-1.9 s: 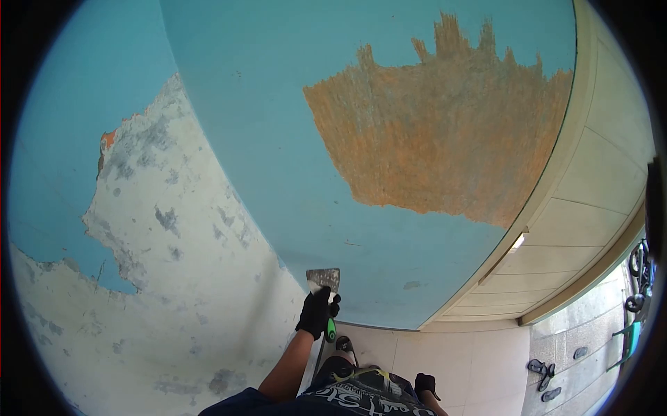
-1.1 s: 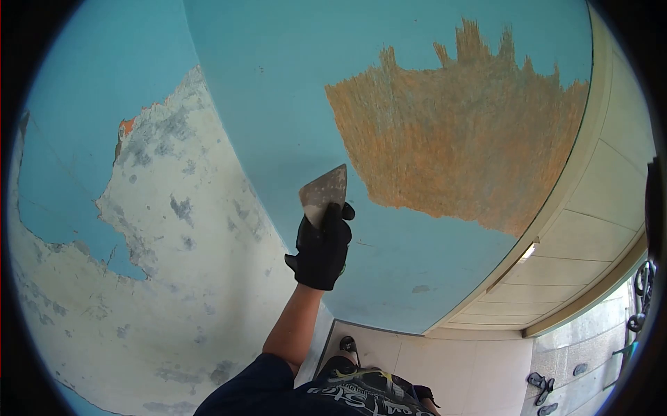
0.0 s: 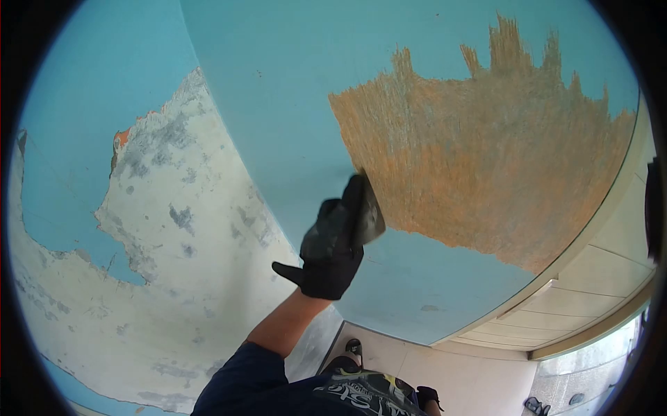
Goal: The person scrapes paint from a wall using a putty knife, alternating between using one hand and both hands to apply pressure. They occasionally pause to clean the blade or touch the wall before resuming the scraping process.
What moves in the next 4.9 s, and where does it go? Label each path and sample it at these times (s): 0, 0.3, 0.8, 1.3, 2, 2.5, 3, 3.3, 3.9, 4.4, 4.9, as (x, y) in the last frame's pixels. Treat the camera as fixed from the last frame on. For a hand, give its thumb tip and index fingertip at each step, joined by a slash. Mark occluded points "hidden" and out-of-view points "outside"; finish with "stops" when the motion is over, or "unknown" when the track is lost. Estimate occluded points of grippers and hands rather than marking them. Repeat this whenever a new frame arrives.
putty knife with green and black handle: (368, 220) (357, 217) (330, 217) (325, 215) (311, 219) (321, 213) (321, 212) (321, 212) (309, 212) (315, 206) (326, 208)
left hand: (345, 229)/(355, 184) (352, 227)/(354, 199) (342, 205)/(354, 210) (335, 199)/(347, 202) (323, 210)/(336, 213) (334, 202)/(346, 205) (336, 198)/(346, 202) (337, 198)/(344, 201) (327, 201)/(334, 205) (336, 198)/(343, 203) (365, 229)/(364, 233)
right hand: (413, 393)/(416, 390) (411, 392)/(413, 390) (405, 402)/(406, 399) (413, 393)/(414, 391) (406, 400)/(411, 394) (409, 404)/(408, 401) (407, 399)/(406, 397) (401, 402)/(406, 397) (411, 400)/(411, 398) (393, 411)/(400, 406) (407, 405)/(408, 402)

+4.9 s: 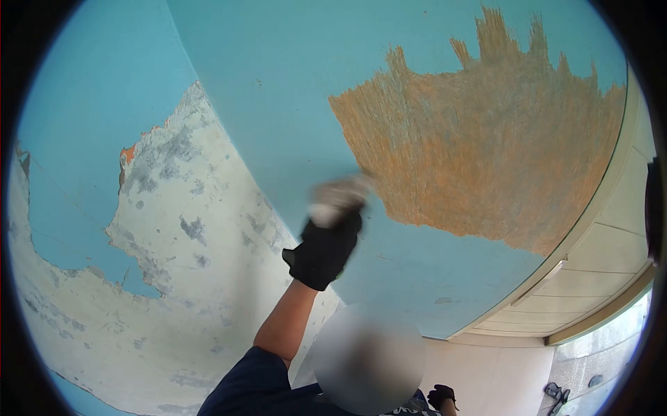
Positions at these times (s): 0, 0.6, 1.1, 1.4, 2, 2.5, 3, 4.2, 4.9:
putty knife with green and black handle: (335, 208) (413, 310) (467, 344) (463, 352) (443, 311) (414, 260) (371, 244) (358, 233) (359, 231)
left hand: (374, 225)/(374, 229) (422, 322)/(422, 307) (356, 350)/(349, 358) (418, 326)/(415, 313) (392, 268)/(340, 229) (375, 291)/(355, 246) (343, 295)/(342, 260) (343, 282)/(338, 246) (343, 277)/(336, 248)
right hand: (427, 400)/(428, 397) (405, 347)/(431, 310) (455, 361)/(457, 354) (452, 363)/(449, 361) (433, 325)/(427, 320) (401, 263)/(411, 248) (387, 244)/(390, 204) (381, 220)/(363, 199) (379, 222)/(360, 195)

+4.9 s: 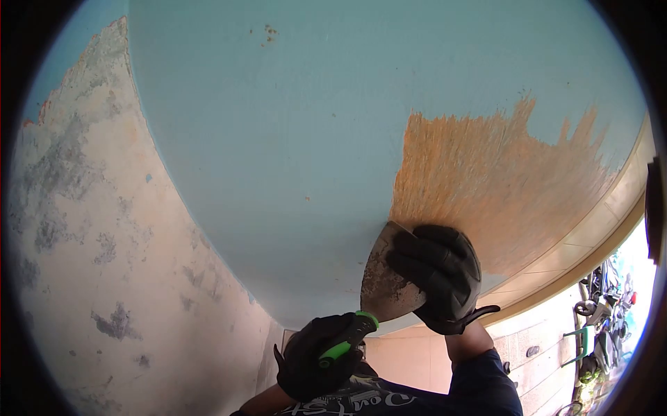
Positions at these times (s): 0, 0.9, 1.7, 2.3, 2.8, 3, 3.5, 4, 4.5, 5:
putty knife with green and black handle: (382, 297) (377, 295) (373, 290) (375, 291) (374, 276) (372, 270) (376, 277) (376, 281) stops
left hand: (361, 350)/(346, 317) (354, 350)/(339, 319) (344, 345)/(332, 312) (339, 341)/(327, 308) (340, 337)/(326, 304) (334, 338)/(320, 303) (339, 343)/(325, 306) (339, 342)/(327, 308) (340, 342)/(328, 311) (335, 343)/(325, 310)
right hand: (405, 283)/(394, 257) (399, 280)/(394, 255) (398, 274)/(393, 250) (398, 266)/(396, 242) (402, 253)/(402, 226) (406, 247)/(405, 223) (409, 252)/(407, 230) (404, 258)/(404, 231) (406, 258)/(407, 232) (407, 257)/(410, 234)

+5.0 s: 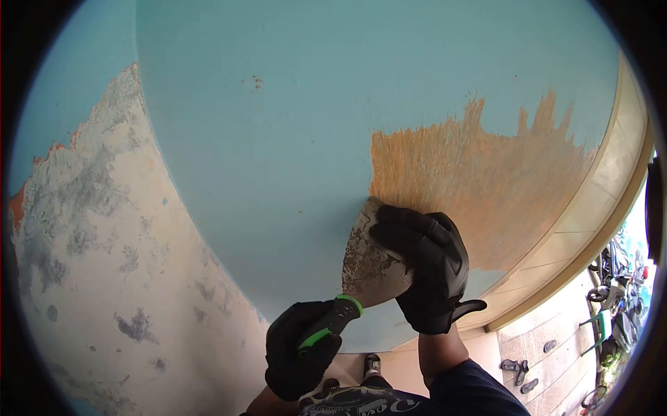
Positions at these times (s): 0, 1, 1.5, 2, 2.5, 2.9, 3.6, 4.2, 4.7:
putty knife with green and black handle: (365, 279) (351, 275) (352, 272) (353, 271) (358, 271) (355, 256) (360, 269) (358, 266) (357, 260)
left hand: (333, 338)/(323, 308) (296, 323)/(297, 299) (294, 315)/(300, 297) (297, 319)/(299, 297) (304, 321)/(308, 301) (303, 315)/(310, 298) (303, 327)/(307, 305) (302, 324)/(310, 304) (296, 318)/(310, 301)
right hand: (387, 253)/(386, 232) (377, 247)/(377, 226) (379, 246)/(378, 220) (377, 244)/(382, 220) (388, 243)/(387, 220) (386, 237)/(385, 215) (387, 240)/(384, 219) (390, 242)/(386, 221) (390, 234)/(387, 211)

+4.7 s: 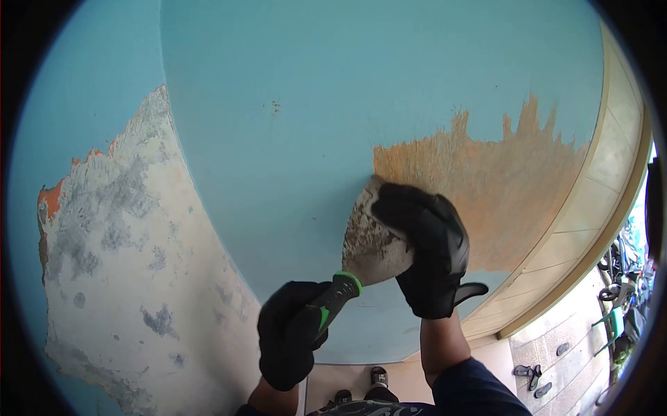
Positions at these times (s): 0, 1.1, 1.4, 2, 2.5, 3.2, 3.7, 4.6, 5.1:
putty knife with green and black handle: (365, 256) (370, 254) (366, 245) (366, 239) (367, 251) (375, 270) (367, 261) (354, 238) (353, 242)
left hand: (312, 308)/(324, 296) (313, 302)/(326, 287) (310, 294)/(323, 281) (310, 298)/(325, 284) (311, 309)/(326, 292) (325, 318)/(334, 303) (317, 310)/(327, 293) (302, 297)/(317, 281) (301, 295)/(313, 281)
right hand: (392, 232)/(388, 212) (394, 224)/(389, 202) (395, 218)/(388, 192) (395, 216)/(388, 194) (393, 226)/(389, 204) (391, 240)/(393, 216) (389, 229)/(387, 206) (387, 214)/(380, 193) (383, 221)/(379, 198)

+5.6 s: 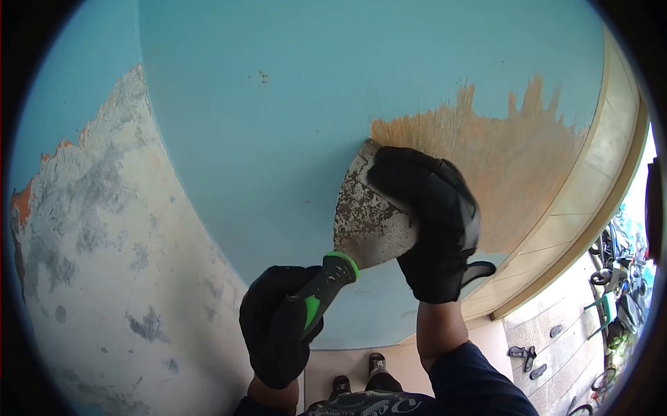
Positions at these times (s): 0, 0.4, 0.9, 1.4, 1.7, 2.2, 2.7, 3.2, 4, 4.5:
putty knife with green and black handle: (360, 235) (371, 235) (372, 236) (372, 236) (367, 226) (372, 232) (373, 238) (374, 232) (380, 296) hidden
left hand: (295, 291)/(311, 274) (299, 281)/(317, 272) (307, 291)/(324, 275) (306, 289)/(320, 273) (304, 292)/(321, 275) (313, 298)/(326, 280) (314, 304)/(327, 285) (331, 300)/(333, 280) (363, 350)/(359, 327) (420, 393)/(415, 386)
right hand: (392, 204)/(385, 184) (401, 195)/(395, 171) (401, 196)/(394, 172) (403, 199)/(393, 173) (406, 199)/(393, 174) (399, 197)/(396, 171) (397, 209)/(397, 189) (411, 194)/(405, 170) (411, 274)/(399, 259) (410, 392)/(405, 381)

